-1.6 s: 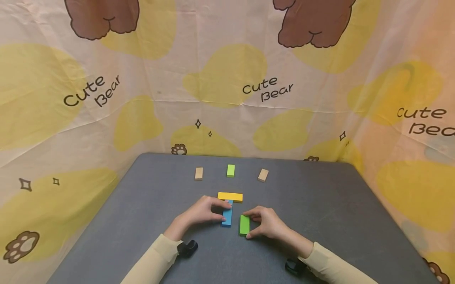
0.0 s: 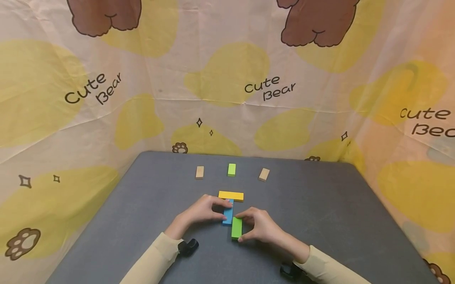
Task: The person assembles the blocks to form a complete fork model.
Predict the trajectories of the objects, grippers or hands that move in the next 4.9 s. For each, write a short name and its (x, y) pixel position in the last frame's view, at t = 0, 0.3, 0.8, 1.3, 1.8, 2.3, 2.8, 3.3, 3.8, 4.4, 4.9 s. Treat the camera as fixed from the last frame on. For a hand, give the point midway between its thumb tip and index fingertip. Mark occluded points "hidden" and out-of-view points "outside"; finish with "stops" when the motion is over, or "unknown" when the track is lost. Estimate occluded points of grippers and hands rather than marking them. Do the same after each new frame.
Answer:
long green block: (237, 228) (235, 229) (231, 232) (228, 233) stops
right hand: (234, 230) (232, 232) (229, 234) (226, 235) stops

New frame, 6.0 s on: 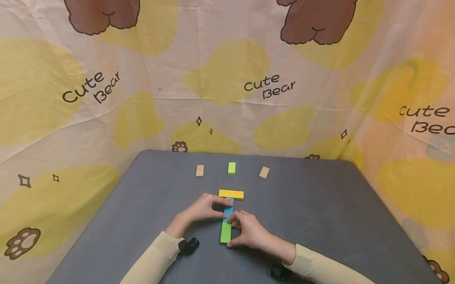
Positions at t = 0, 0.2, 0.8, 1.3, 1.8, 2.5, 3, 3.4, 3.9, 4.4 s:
small natural wood block: (264, 172) (264, 172) (264, 172) (264, 172) (264, 172) (264, 172) (264, 172) (264, 171) (258, 173) (253, 175)
right hand: (225, 236) (226, 236) (239, 211) (249, 193) (260, 178) (265, 172) (264, 174) (264, 173) (258, 174) (252, 177)

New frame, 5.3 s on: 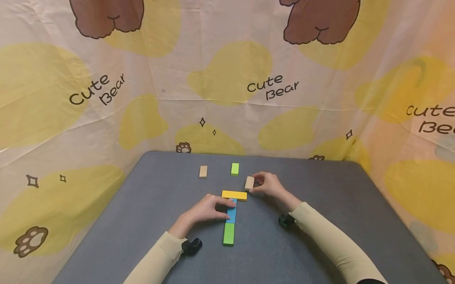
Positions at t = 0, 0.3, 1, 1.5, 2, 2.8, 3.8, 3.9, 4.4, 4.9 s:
right hand: (249, 184) (248, 185) (246, 186) (246, 187) (247, 188) (247, 188) (248, 178) (247, 175) (244, 166) (238, 164)

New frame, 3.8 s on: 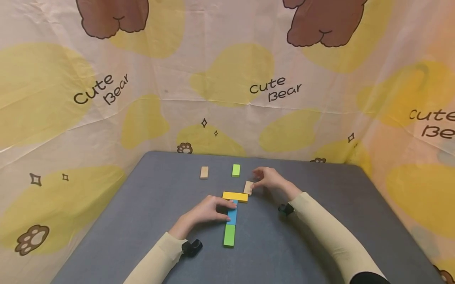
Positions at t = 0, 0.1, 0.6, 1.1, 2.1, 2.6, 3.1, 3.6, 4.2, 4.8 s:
right hand: (249, 180) (249, 176) (245, 167) (239, 165) (234, 170) stops

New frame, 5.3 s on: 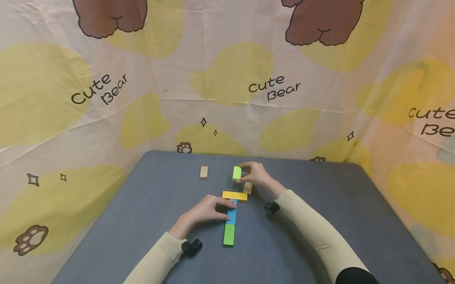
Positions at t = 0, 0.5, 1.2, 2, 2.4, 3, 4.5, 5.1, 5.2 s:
short lime green block: (237, 173) (236, 177) (235, 182) stops
right hand: (235, 174) (235, 178) (234, 183) stops

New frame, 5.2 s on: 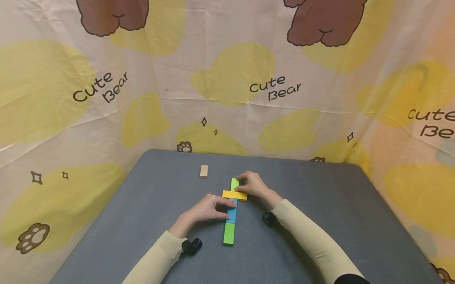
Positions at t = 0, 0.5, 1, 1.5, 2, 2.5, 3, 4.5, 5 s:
right hand: (232, 184) (232, 185) (232, 185) (233, 185) (233, 184) (233, 184) (238, 186) (239, 191) (240, 192)

